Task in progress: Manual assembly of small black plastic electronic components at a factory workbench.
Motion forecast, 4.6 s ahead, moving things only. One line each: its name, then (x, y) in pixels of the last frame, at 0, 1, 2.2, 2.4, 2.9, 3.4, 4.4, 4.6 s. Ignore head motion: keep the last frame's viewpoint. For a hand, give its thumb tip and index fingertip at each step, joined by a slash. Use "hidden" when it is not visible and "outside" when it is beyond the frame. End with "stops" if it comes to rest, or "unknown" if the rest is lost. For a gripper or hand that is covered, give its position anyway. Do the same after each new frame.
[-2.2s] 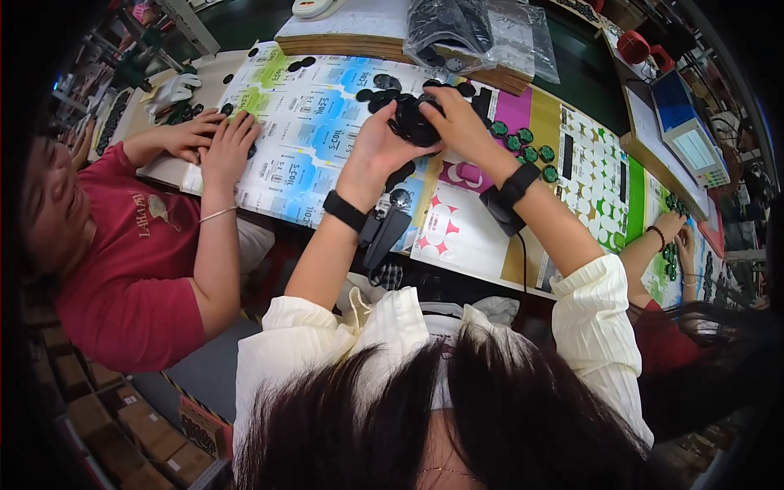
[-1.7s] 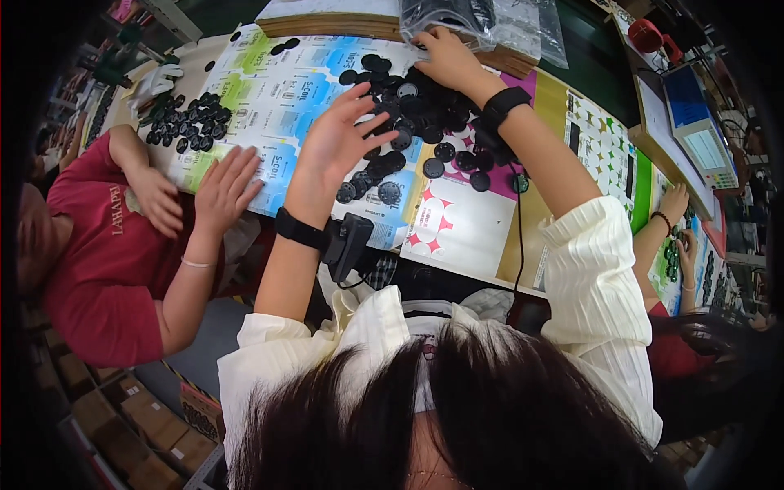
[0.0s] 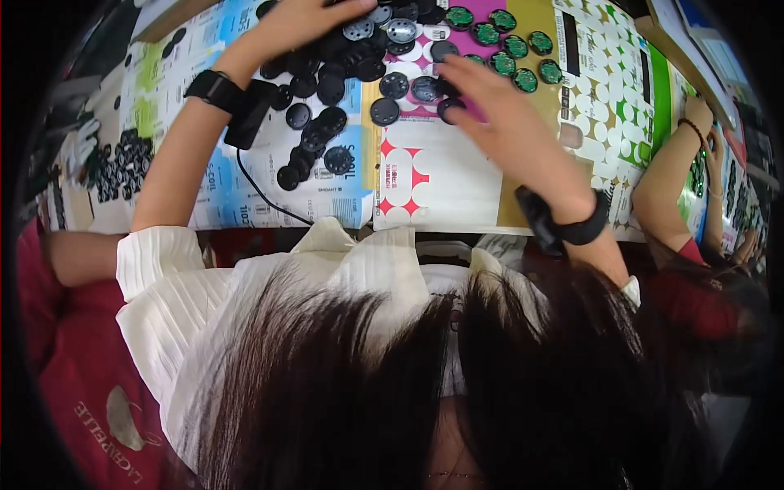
pile of black plastic discs: (341, 67) (344, 89) (354, 131) (362, 129) stops
black round plastic cover: hidden hidden hidden hidden hidden (446, 98) (598, 73) (592, 86)
left hand: (368, 3)/outside (406, 96)/(425, 37) (380, 85)/(383, 32) (378, 101)/(389, 39) (322, 150)/(312, 88) (142, 127)/(139, 95) outside (486, 28)/(491, 6)
right hand: (450, 111)/(440, 68) (487, 96)/(480, 37) (428, 142)/(403, 83) (429, 113)/(421, 52) (464, 99)/(440, 59) (447, 95)/(443, 80) (611, 94)/(606, 67) (599, 92)/(601, 73)

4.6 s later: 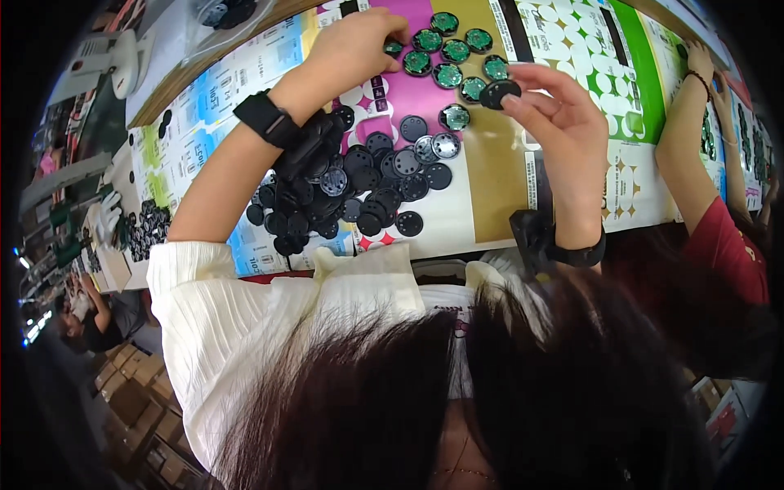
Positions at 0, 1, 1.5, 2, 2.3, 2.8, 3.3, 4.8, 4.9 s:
black round plastic cover: (500, 94) (391, 127) (399, 128) (408, 125) (416, 121) (390, 111) hidden (249, 88) (249, 88)
round housing with green circuit board: (392, 48) (388, 112) (411, 106) (411, 110) (415, 108) (393, 102) hidden (249, 89) (249, 89)
black round plastic cover: hidden hidden hidden hidden hidden hidden (409, 123) (411, 101) (411, 105)
round housing with green circuit board: (416, 62) (416, 62) (416, 62) (416, 62) (416, 62) (416, 62) (416, 62) (416, 101) (416, 105)
left hand: (397, 61)/(396, 35) (372, 125)/(388, 97) (382, 125)/(389, 96) (371, 110)/(401, 86) (376, 113)/(404, 90) (382, 115)/(388, 97) (271, 53)/(276, 31) (367, 109)/(381, 81) (355, 105)/(379, 77)
right hand: (510, 99)/(509, 74) (414, 130)/(408, 119) (417, 140)/(417, 97) (418, 145)/(408, 97) unknown

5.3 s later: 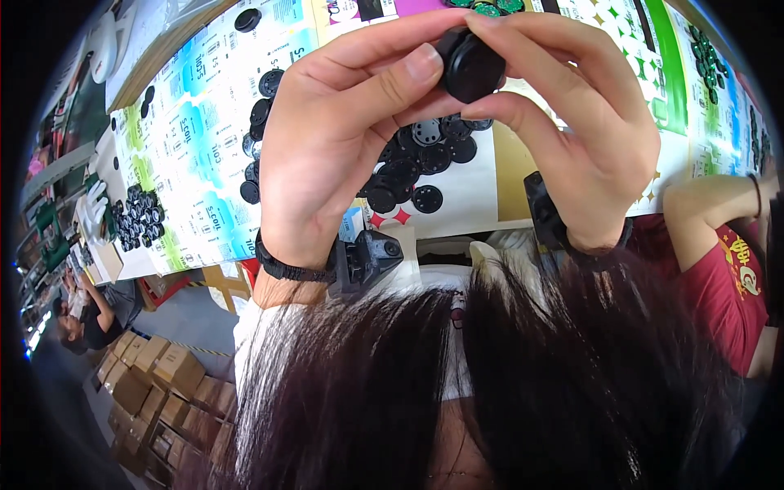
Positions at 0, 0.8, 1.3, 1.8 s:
black round plastic cover: (474, 67) (480, 73) (482, 71) (426, 72)
round housing with green circuit board: (456, 58) (465, 63) (475, 69) (421, 73)
left hand: (416, 49)/(433, 27) (443, 73)/(460, 40) (461, 65)/(459, 27) (421, 66)/(439, 40)
right hand: (460, 129)/(463, 27) (487, 98)/(477, 31) (477, 124)/(505, 11) (459, 79)/(457, 35)

